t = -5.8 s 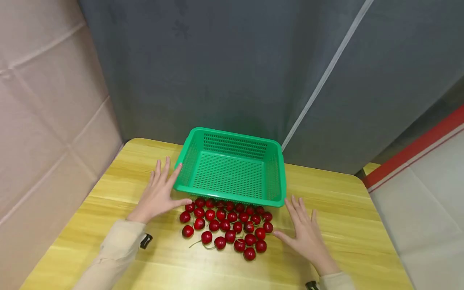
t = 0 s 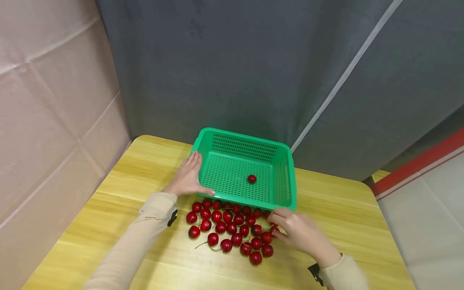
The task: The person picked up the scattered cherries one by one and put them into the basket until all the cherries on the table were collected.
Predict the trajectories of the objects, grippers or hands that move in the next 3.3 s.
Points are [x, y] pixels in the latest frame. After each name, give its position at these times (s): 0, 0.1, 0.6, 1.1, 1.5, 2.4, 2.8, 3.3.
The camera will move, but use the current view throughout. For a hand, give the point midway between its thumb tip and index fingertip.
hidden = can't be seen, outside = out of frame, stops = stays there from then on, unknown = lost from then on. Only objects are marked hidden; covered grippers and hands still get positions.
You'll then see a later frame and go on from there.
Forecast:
red cherry: [268, 251] [268, 251] [268, 251] [266, 253] [267, 253] [279, 231] [282, 211] [273, 178]
right hand: [270, 230] [271, 238] [266, 257] [264, 259] [264, 258] [279, 235] [281, 215] [272, 183]

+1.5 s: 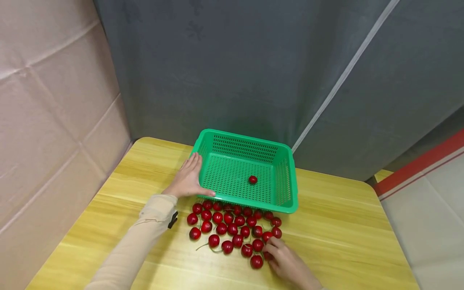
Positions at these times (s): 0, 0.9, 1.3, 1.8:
red cherry: [268, 255] [280, 232] [283, 212] [274, 179]
right hand: [265, 259] [280, 237] [281, 216] [273, 184]

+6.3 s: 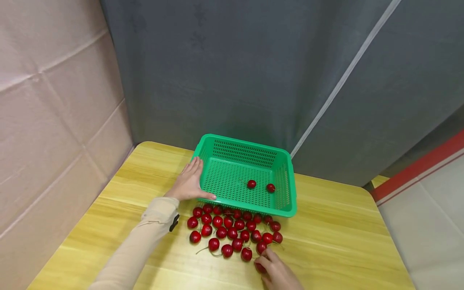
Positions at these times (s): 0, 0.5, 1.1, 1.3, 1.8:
red cherry: [260, 266] [267, 263] [283, 223] [283, 199] [271, 168]
right hand: [258, 274] [261, 268] [279, 228] [280, 206] [269, 172]

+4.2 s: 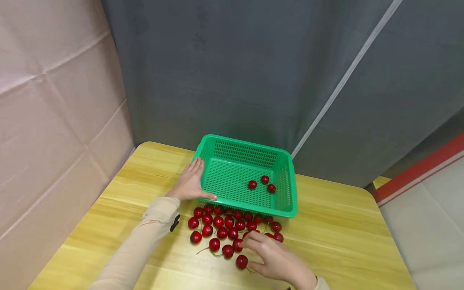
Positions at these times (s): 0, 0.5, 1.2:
right hand: [243, 260] [235, 275] [233, 273]

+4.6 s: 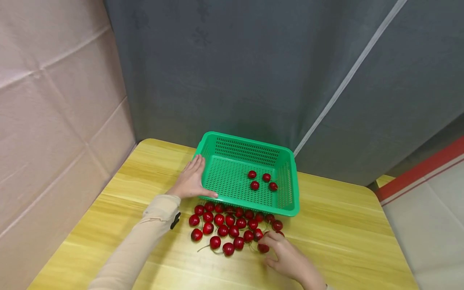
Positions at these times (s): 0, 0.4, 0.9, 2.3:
red cherry: [263, 247] [263, 252] [264, 252] [267, 163]
right hand: [262, 254] [259, 257] [260, 254] [266, 169]

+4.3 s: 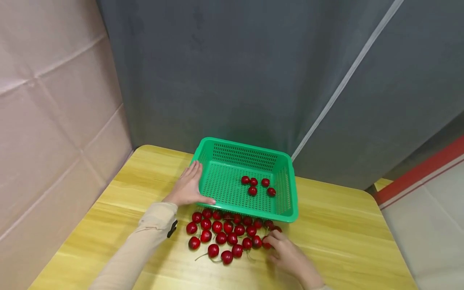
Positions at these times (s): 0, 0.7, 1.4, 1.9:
red cherry: [267, 242] [268, 249] [287, 204] [278, 169]
right hand: [267, 252] [266, 253] [284, 210] [276, 172]

